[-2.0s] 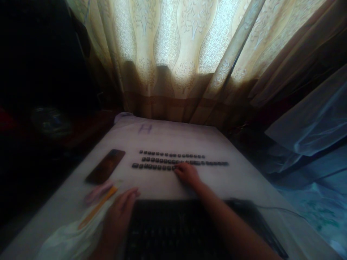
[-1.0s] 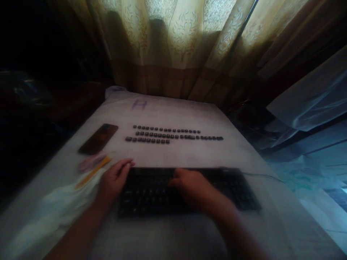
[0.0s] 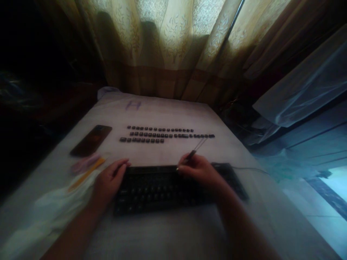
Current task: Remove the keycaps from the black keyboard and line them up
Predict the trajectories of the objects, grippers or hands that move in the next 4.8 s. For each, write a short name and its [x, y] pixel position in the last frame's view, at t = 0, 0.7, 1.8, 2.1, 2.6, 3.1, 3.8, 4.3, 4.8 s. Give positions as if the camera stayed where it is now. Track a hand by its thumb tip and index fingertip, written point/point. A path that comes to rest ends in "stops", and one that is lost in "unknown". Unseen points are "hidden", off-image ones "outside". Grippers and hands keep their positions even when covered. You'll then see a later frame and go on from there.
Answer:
wire keycap puller: [192, 153] [191, 168] [195, 166] [193, 166] [170, 175] [161, 190] [153, 180] [155, 182] [156, 184]
black keycap: hidden hidden [182, 177] [177, 177] [149, 186] [147, 180] [147, 179] [145, 179] [169, 143]
left hand: [126, 166]/[128, 160] [126, 166]/[128, 161] [133, 169]/[136, 167] [132, 170]/[133, 165] [151, 190]/[151, 183] [143, 186]/[146, 179] [144, 184]/[145, 177] [144, 184]/[148, 178] [121, 169]/[122, 161]
right hand: [179, 168]/[180, 166] [183, 176]/[181, 177] [188, 171]/[185, 175] [185, 171]/[182, 175] [157, 181]/[153, 184] [156, 184]/[148, 178] [158, 181]/[152, 175] [148, 185]/[145, 180] [171, 145]/[169, 144]

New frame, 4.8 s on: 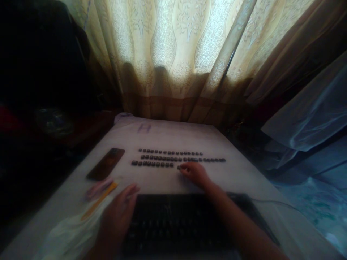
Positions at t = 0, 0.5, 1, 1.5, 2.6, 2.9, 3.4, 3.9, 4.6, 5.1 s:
wire keycap puller: [168, 217] [168, 217] [168, 217] [168, 217] [225, 194] [215, 200] [208, 206] [207, 205] [214, 200] [196, 228]
black keycap: hidden hidden hidden hidden hidden hidden hidden hidden [198, 211] [176, 235]
left hand: [134, 196]/[135, 186] [133, 192]/[133, 185] [134, 192]/[135, 185] [136, 193]/[138, 185] [139, 195]/[139, 185] [139, 195]/[139, 186] [139, 195]/[139, 186] [141, 196]/[141, 189] [141, 196]/[143, 188] [180, 246]/[179, 227]
right hand: [182, 170]/[179, 168] [180, 167]/[177, 165] [181, 167]/[178, 163] [175, 213]/[165, 208] [209, 201]/[211, 198] [207, 204]/[205, 205] [201, 209]/[198, 211] [201, 208]/[198, 210] [206, 205]/[203, 209] [187, 230]/[180, 235]

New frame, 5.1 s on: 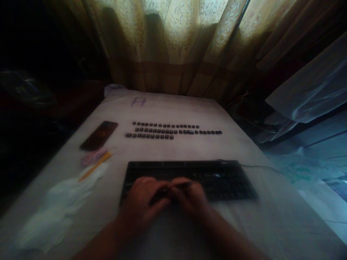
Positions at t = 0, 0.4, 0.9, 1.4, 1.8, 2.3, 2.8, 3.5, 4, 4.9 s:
wire keycap puller: [183, 186] [180, 192] [171, 179] [170, 179] [170, 179] [170, 178] [170, 178] [170, 178] [170, 178] [178, 177]
black keycap: [164, 191] [162, 184] [160, 183] [161, 184] [156, 180] [176, 142] [176, 137] stops
left hand: [168, 199]/[168, 186] [159, 188]/[162, 182] [158, 187]/[159, 180] [158, 187]/[162, 177] [156, 184]/[161, 173] [144, 180]/[149, 168] [129, 167]/[132, 158] [131, 166]/[134, 159] [133, 165]/[135, 159] [145, 176]/[145, 161]
right hand: [174, 187]/[168, 191] [171, 189]/[163, 183] [174, 180]/[168, 176] [164, 188]/[161, 181] [158, 186]/[156, 185] [179, 146]/[176, 142] [177, 139]/[176, 136] [177, 139]/[176, 134] [187, 157]/[182, 154] [180, 173]/[176, 174]

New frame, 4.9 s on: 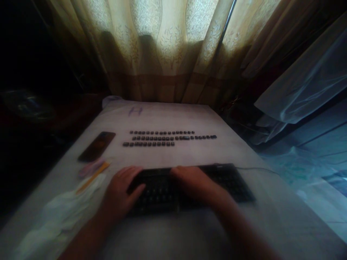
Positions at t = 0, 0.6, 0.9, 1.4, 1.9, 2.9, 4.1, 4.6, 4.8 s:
black keyboard: [185, 188] [183, 191] [179, 195] [165, 193] [165, 191] [163, 192] stops
wire keycap puller: [175, 183] [198, 157] [187, 159] [169, 153] [180, 160] [174, 175] [184, 169] [178, 183] [170, 190]
black keycap: hidden hidden hidden hidden hidden hidden [166, 180] [164, 171] [158, 169]
left hand: [142, 185]/[142, 169] [150, 212]/[157, 182] [142, 215]/[151, 184] [129, 216]/[135, 182] [145, 169]/[146, 171] [145, 169]/[145, 171] [170, 188]/[171, 179] [163, 176]/[166, 170] [158, 172]/[162, 166]
right hand: [177, 179]/[173, 181] [187, 165]/[186, 163] [176, 169]/[175, 166] [157, 158]/[157, 162] [176, 172]/[174, 170] [170, 180]/[169, 182] [175, 174]/[171, 177] [173, 177]/[166, 170] [169, 179]/[162, 173]

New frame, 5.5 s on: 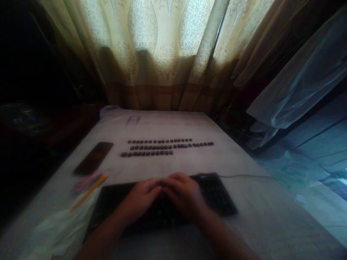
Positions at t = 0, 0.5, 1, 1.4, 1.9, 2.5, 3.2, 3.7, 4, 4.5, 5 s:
wire keycap puller: [169, 198] [168, 195] [168, 195] [168, 195] [168, 195] [167, 200] [187, 180] [183, 187] [183, 185] [193, 176] [188, 185]
black keycap: [162, 184] [177, 155] [175, 152] stops
left hand: [163, 188]/[170, 184] [155, 178]/[155, 165] [146, 175]/[148, 167] [146, 176]/[149, 169] [142, 172]/[144, 166] [146, 175]/[147, 170] [151, 181]/[153, 176] [154, 183]/[156, 179] [164, 217]/[163, 179] [171, 202]/[169, 181] [174, 197]/[178, 191]
right hand: [166, 187]/[160, 181] [178, 159]/[175, 157] [177, 153]/[175, 152] [177, 152]/[175, 151] [177, 161]/[172, 159] [174, 186]/[173, 188] [181, 187]/[179, 189] [179, 192]/[176, 194] [179, 189]/[180, 195] [185, 181]/[182, 185] [179, 190]/[174, 191]

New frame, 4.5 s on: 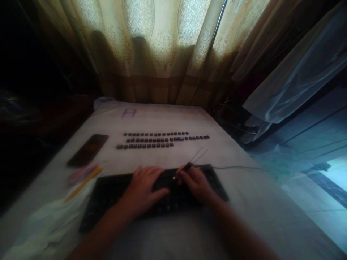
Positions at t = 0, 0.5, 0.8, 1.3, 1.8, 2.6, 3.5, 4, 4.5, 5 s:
wire keycap puller: [188, 167] [183, 175] [183, 175] [171, 196] [171, 192] [171, 185] [171, 185] [170, 186] [168, 188] [165, 194]
black keycap: [173, 180] [167, 183] [167, 181] [160, 173] [164, 179] [178, 143] stops
left hand: [165, 191]/[164, 172] [169, 187]/[172, 181] [168, 188]/[170, 183] [159, 178]/[161, 172] [164, 181]/[168, 176] [153, 171]/[153, 163] [151, 169]/[153, 163] [146, 165]/[146, 161] [148, 168]/[149, 166] [151, 174]/[154, 169]
right hand: [180, 171]/[177, 175] [174, 179]/[169, 181] [175, 177]/[168, 175] [166, 188]/[159, 183] [167, 181]/[162, 174] [178, 145]/[176, 143] [180, 144]/[176, 140] [173, 185]/[164, 189] [172, 186]/[167, 191] [172, 186]/[169, 191]

